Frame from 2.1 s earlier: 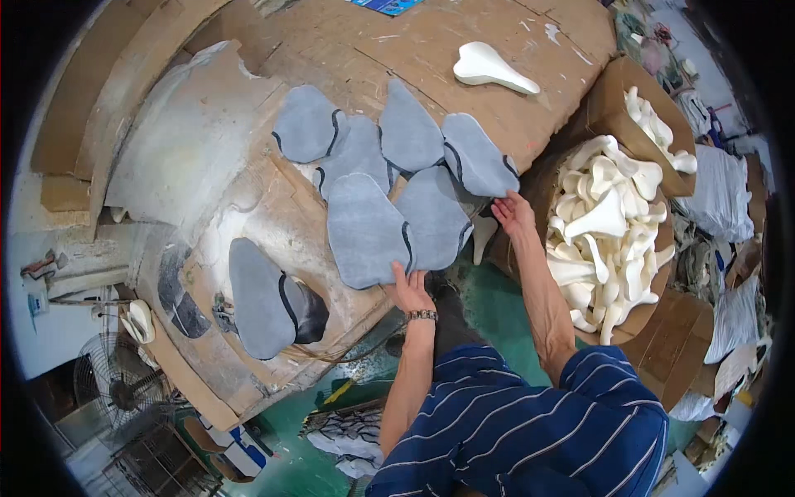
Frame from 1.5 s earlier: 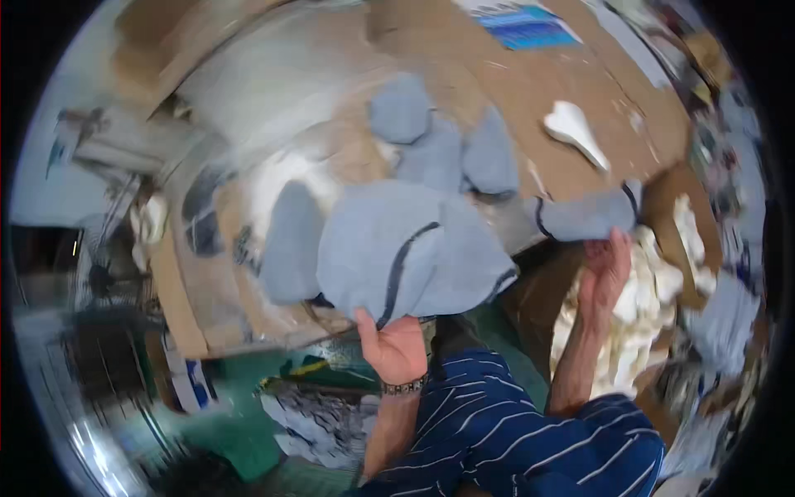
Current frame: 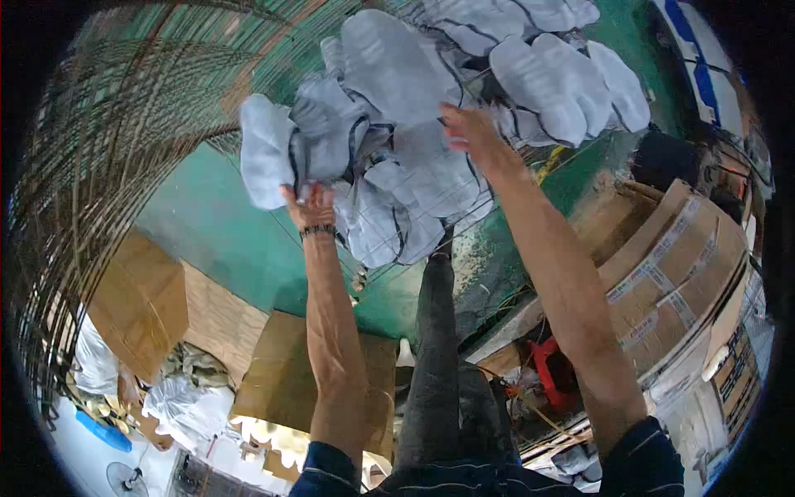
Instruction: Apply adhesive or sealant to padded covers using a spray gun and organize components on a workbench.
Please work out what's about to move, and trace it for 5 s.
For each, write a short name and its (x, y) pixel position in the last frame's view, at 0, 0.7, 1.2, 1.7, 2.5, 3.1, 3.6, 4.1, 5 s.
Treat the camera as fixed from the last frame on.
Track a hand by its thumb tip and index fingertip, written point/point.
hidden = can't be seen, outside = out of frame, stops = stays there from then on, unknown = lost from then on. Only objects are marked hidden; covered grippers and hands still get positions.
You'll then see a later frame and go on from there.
first pair of gray saddle covers: (293, 139) (326, 137) (324, 134) (296, 146) stops
gray saddle cover: (538, 478) (538, 478) (538, 478) (538, 478) (538, 478) (540, 476) outside outside (343, 251)
second pair of gray saddle covers: (502, 484) (502, 484) (502, 484) (502, 484) (502, 484) (504, 482) (511, 489) outside (533, 229)
left hand: (277, 189)/(297, 184) (318, 182)/(304, 165) (293, 190)/(299, 183) (614, 456)/(622, 439) (531, 480)/(543, 467) (545, 464)/(546, 461) (560, 492)/(563, 489) outside (350, 309)/(333, 294)
right hand: (444, 103)/(449, 113) (528, 292)/(524, 283) (491, 328)/(492, 318) (498, 439)/(496, 425) (467, 485)/(465, 475) (495, 479)/(487, 467) (500, 486)/(494, 483) outside (577, 297)/(594, 270)

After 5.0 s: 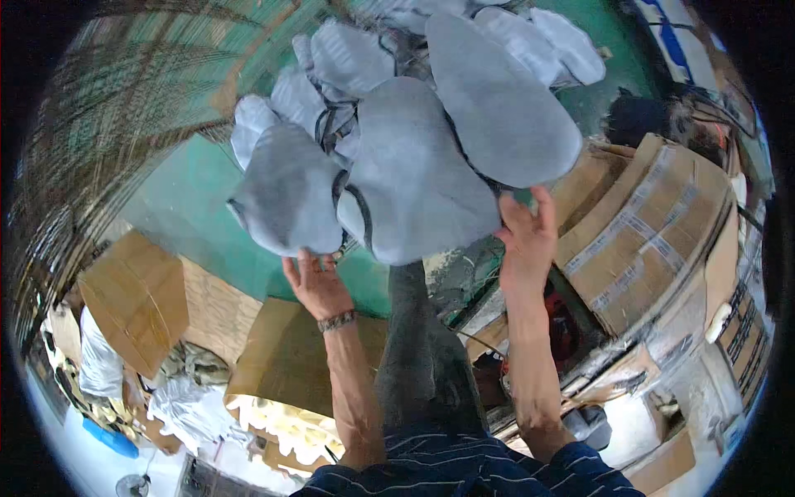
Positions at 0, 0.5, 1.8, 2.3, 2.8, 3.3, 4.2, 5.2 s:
gray saddle cover: (288, 190) (315, 192) (324, 213) (324, 213) (324, 213) (324, 213) (324, 213) hidden
second pair of gray saddle covers: (447, 143) (406, 142) (408, 137) (401, 136) (396, 136) (396, 136) (396, 136) hidden
left hand: (299, 247)/(287, 240) (324, 234)/(317, 241) (320, 281)/(316, 276) (360, 259)/(356, 252) (328, 254)/(321, 244) (161, 183)/(99, 130) (424, 172)/(404, 137) (477, 250)/(470, 242)
right hand: (508, 203)/(526, 182) (457, 177)/(447, 189) (371, 193)/(359, 199) (453, 147)/(469, 134) (444, 161)/(448, 161) (512, 277)/(514, 265) (485, 383)/(480, 380) (595, 383)/(592, 372)

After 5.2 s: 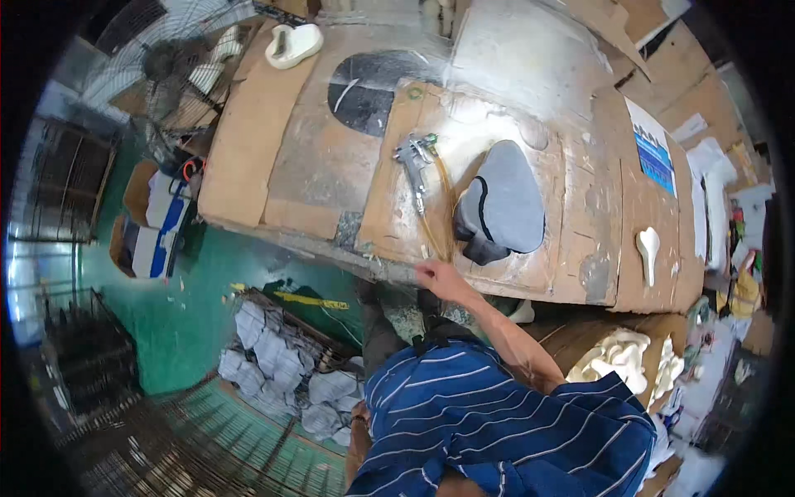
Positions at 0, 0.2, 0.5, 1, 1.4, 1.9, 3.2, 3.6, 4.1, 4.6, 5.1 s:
metal spray gun: (414, 162) (414, 162) (417, 156) (411, 163) (515, 310) (625, 387) (640, 404) (627, 395) (546, 455) outside (584, 474)
left hand: (364, 395)/(366, 392) (347, 367)/(346, 365) (287, 289)/(287, 285) (309, 368)/(312, 372) (329, 303)/(327, 299) (401, 295)/(396, 276) (463, 266)/(458, 217) (363, 311)/(358, 292) (330, 321)/(328, 320) (322, 315)/(324, 312) (337, 319)/(337, 317)
right hand: (417, 276)/(416, 267) (414, 218)/(422, 208) (423, 188)/(429, 169) (423, 189)/(436, 185) (508, 330)/(513, 292) (592, 404)/(616, 364) (606, 427)/(635, 382) (605, 422)/(635, 362) (541, 466)/(582, 405) outside/(512, 481) (556, 483)/(590, 446)

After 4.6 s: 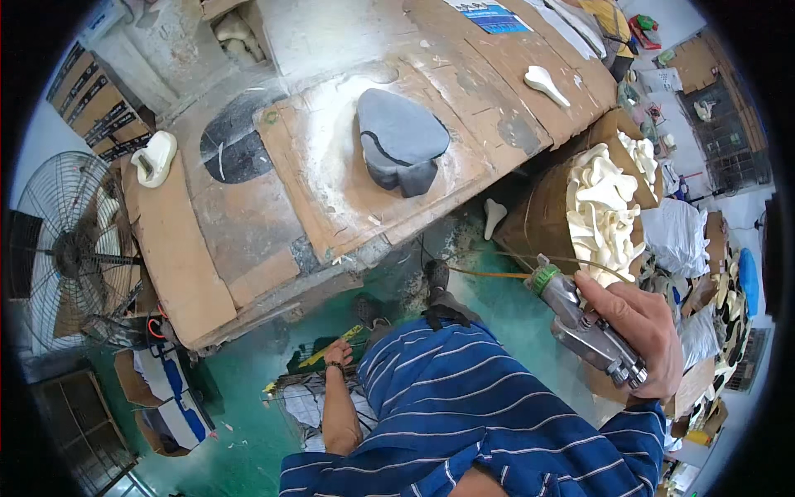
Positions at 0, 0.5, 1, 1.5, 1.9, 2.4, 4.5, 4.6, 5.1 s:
gray saddle cover with black trim: (401, 129) (401, 129) (401, 129) (401, 129) (401, 129) (401, 129) (437, 70) (441, 71) (445, 72)
metal spray gun: (584, 324) (627, 254) (633, 217) (608, 159) (619, 176) (623, 165) (615, 180) (616, 179) (629, 171)
left hand: (344, 341)/(343, 338) (357, 333)/(357, 332) (366, 314)/(362, 314) (366, 328)/(365, 328) (372, 335)/(374, 337) (370, 316)/(365, 317) (439, 84)/(428, 78) (440, 92)/(428, 86) (413, 173)/(377, 139)
right hand: (585, 343)/(582, 270) (629, 274)/(621, 221) (637, 233)/(623, 191) (619, 181)/(600, 132) (629, 192)/(605, 147) (636, 184)/(613, 148) (624, 197)/(609, 162) (624, 197)/(610, 162) (631, 185)/(619, 150)

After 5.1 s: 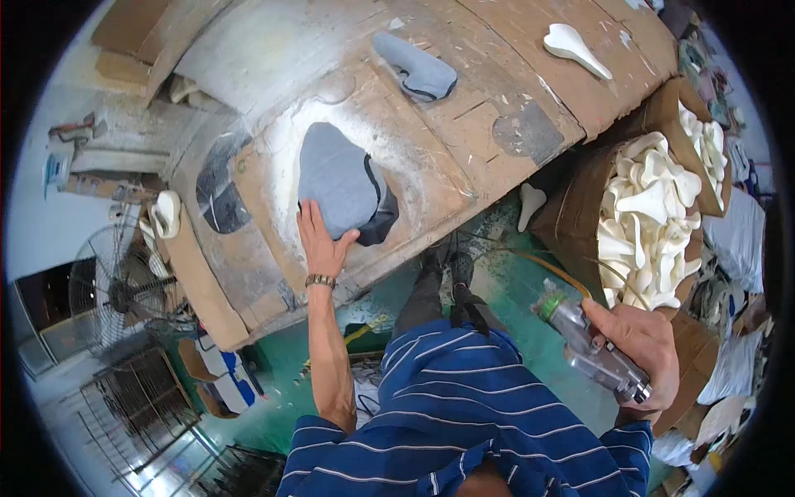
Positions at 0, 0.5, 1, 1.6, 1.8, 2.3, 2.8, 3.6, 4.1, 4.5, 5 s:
metal spray gun: (590, 344) (523, 367) (323, 431) (303, 494) outside (508, 447) (561, 414) (513, 396) (501, 431) (499, 424) (586, 372)
left hand: (357, 233)/(313, 202) (341, 226)/(301, 203) (354, 314)/(354, 311) (364, 323)/(366, 324) (357, 316)/(358, 315) (314, 212)/(305, 197) (308, 206)/(306, 192) (354, 332)/(354, 333) (353, 325)/(352, 322) (295, 267)/(290, 259) (321, 225)/(312, 214)
right hand: (586, 362)/(591, 297) (515, 400)/(531, 304) (353, 454)/(288, 401) outside/(272, 470) outside/(325, 484) (510, 460)/(506, 418) (556, 426)/(570, 372) (538, 419)/(497, 348) (515, 455)/(497, 391) (492, 461)/(498, 379) (584, 405)/(583, 332)

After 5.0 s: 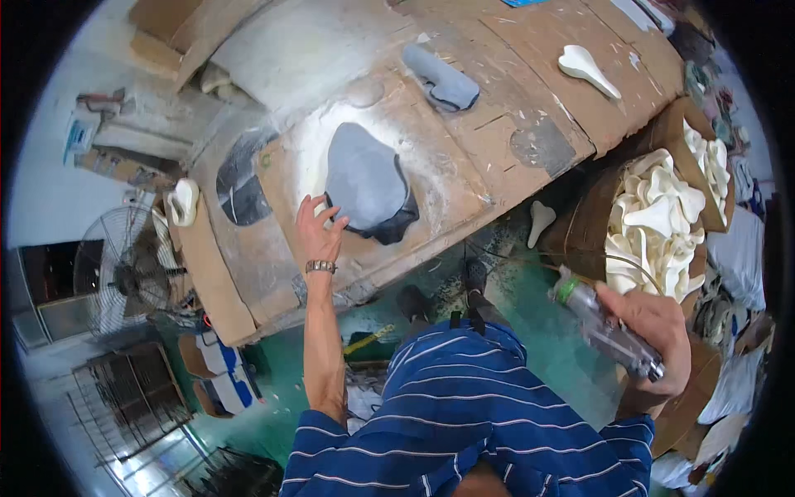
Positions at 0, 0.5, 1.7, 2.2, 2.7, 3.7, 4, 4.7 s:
gray saddle cover with black trim: (365, 178) (409, 70) (437, 81) stops
metal spray gun: (606, 327) (614, 298) (576, 289) (403, 348) (330, 470) (571, 371) (589, 335) (551, 315)
left hand: (344, 222)/(337, 211) (372, 48)/(365, 39) (373, 361)/(379, 360) (373, 347)/(375, 345) (361, 324)/(361, 320) (335, 214)/(329, 201) (333, 217)/(330, 202) (337, 308)/(326, 292)
right hand: (608, 363)/(600, 286) (609, 326)/(617, 265) (587, 332)/(571, 246) (431, 374)/(370, 302) (358, 477)/(295, 437) (569, 393)/(572, 332) (589, 360)/(590, 289) (561, 347)/(547, 261)

